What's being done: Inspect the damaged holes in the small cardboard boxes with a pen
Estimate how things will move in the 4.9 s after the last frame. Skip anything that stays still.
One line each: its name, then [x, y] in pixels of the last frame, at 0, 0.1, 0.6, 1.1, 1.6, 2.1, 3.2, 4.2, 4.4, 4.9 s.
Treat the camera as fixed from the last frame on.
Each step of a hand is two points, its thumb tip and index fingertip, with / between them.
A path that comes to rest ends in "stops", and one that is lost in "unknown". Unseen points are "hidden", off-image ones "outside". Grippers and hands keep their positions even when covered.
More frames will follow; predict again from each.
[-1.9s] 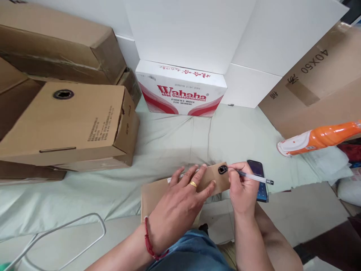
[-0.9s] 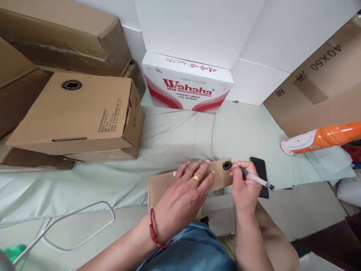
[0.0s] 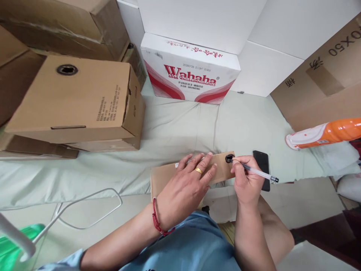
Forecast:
small taped cardboard box with a black hole: [192, 179] [192, 180] [191, 179] [190, 179] [191, 179] [189, 175] [186, 173] [187, 174] [188, 174] [189, 169]
pen: [256, 172] [256, 173] [260, 174] [261, 172] [266, 174] [240, 160] stops
smartphone: [262, 169] [262, 169] [262, 169] [262, 169] [262, 169] [262, 169] [263, 188] [255, 185] [266, 180] [257, 168]
right hand: [235, 160]/[232, 163] [236, 161]/[232, 163] [240, 163]/[237, 167] [244, 160]/[241, 162] [258, 164]/[257, 158] [250, 172]/[271, 170] [249, 195]/[267, 182] [240, 192]/[263, 177] [252, 187]/[274, 179] [246, 174]/[263, 168]

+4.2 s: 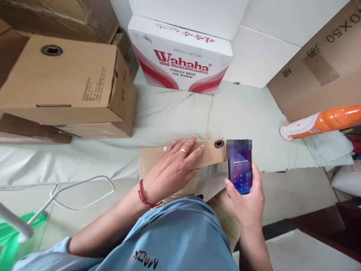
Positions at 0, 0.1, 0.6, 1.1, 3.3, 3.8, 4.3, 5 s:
small taped cardboard box with a black hole: [182, 163] [183, 163] [184, 159] [187, 142] [287, 145] stops
smartphone: [240, 168] [254, 166] [248, 157] [245, 153] stops
flat printed cardboard box with a black hole: [63, 80] [63, 80] [63, 80] [63, 80] [63, 80] [63, 80] [178, 135] [213, 177]
left hand: [194, 166]/[202, 148] [194, 166]/[202, 147] [195, 166]/[202, 151] [181, 163]/[157, 125] unknown
right hand: [228, 177]/[252, 164] [241, 173]/[264, 166] [238, 163]/[255, 158] [237, 159]/[252, 153] [270, 192]/[272, 191] [265, 186]/[267, 187] [262, 184]/[265, 184] [255, 181]/[236, 167]

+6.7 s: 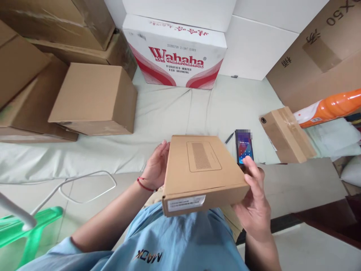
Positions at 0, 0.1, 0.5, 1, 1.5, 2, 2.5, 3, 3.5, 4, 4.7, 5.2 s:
pen: [229, 139] [229, 139] [229, 139] [229, 139] [229, 139] [229, 139] [221, 143] [243, 118] [195, 131] [196, 132] [198, 135] [200, 135]
flat printed cardboard box with a black hole: [203, 172] [209, 169] [217, 165] [215, 161] [220, 171] [187, 152] stops
left hand: [170, 143]/[179, 148] [174, 148]/[176, 148] [184, 160]/[183, 145] [178, 164]/[180, 151] [163, 141]/[181, 148] [162, 156]/[161, 155] [202, 169]/[214, 159] [204, 167]/[212, 158] stops
right hand: [230, 194]/[245, 179] [234, 184]/[246, 165] [258, 176]/[251, 165] [233, 189]/[254, 163] [236, 194]/[258, 174] [225, 170]/[215, 155] [232, 141]/[227, 137] [238, 123]/[240, 122] [209, 138]/[207, 137] [207, 136]/[205, 137] stops

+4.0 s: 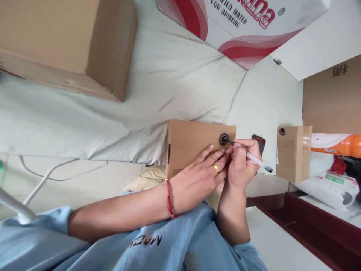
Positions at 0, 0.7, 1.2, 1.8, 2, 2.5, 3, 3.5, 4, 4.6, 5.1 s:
pen: [251, 157] [249, 158] [249, 158] [250, 158] [249, 157] [250, 156] [252, 156] [253, 158] [253, 160] [261, 168] [235, 150]
right hand: [237, 145]/[234, 145] [235, 146]/[231, 146] [237, 145]/[233, 146] [236, 144]/[232, 145] [237, 143]/[233, 144] [239, 142]/[236, 143] [241, 144]/[239, 145] [242, 147]/[240, 150] [239, 149]/[236, 151] [257, 154]/[257, 149] [242, 156]/[262, 150]

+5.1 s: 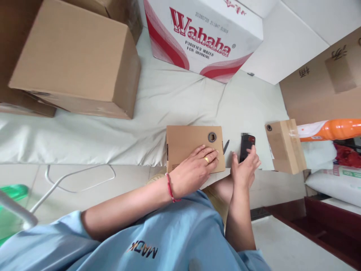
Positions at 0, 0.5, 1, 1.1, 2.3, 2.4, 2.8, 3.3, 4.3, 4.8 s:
smartphone: [247, 148] [247, 152] [244, 162] [241, 163] [251, 160] [253, 160] [248, 155] stops
flat printed cardboard box with a black hole: [195, 149] [196, 150] [199, 149] [199, 148] [199, 149] [199, 149] [199, 150] [199, 151] [224, 132] [285, 91]
left hand: [210, 173]/[219, 161] [204, 177]/[211, 169] [199, 167]/[203, 163] [199, 167]/[204, 163] [185, 163]/[190, 159] [177, 159]/[179, 153] [175, 154]/[171, 141] [176, 155]/[175, 141] [171, 144]/[169, 132] [175, 149]/[178, 147]
right hand: [234, 153]/[252, 145] [238, 156]/[252, 155] [237, 164]/[249, 162] [233, 166]/[247, 161] [239, 161]/[257, 159] [242, 161]/[258, 160] [240, 156]/[255, 154] [220, 161]/[217, 153] [241, 152]/[239, 150] [300, 97]/[293, 102]

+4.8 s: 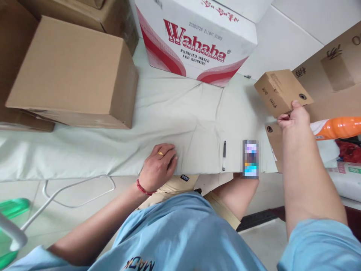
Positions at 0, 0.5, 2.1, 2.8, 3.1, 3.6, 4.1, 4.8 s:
flat printed cardboard box with a black hole: [283, 92] [274, 100] [279, 104] stops
plain cardboard box: [74, 73] [74, 73] [74, 73] [85, 77] [164, 134] [184, 150] [195, 141] [202, 141]
left hand: [175, 156]/[178, 154] [176, 157]/[179, 155] [132, 122]/[56, 89] [127, 125]/[22, 65] [159, 171]/[105, 112] [144, 172]/[138, 130] unknown
right hand: [299, 97]/[292, 102] [274, 108]/[281, 106] [296, 187]/[312, 186] [275, 179]/[281, 176] [273, 181]/[274, 180] [240, 168]/[235, 162] [230, 159]/[222, 153] [241, 157]/[233, 152]

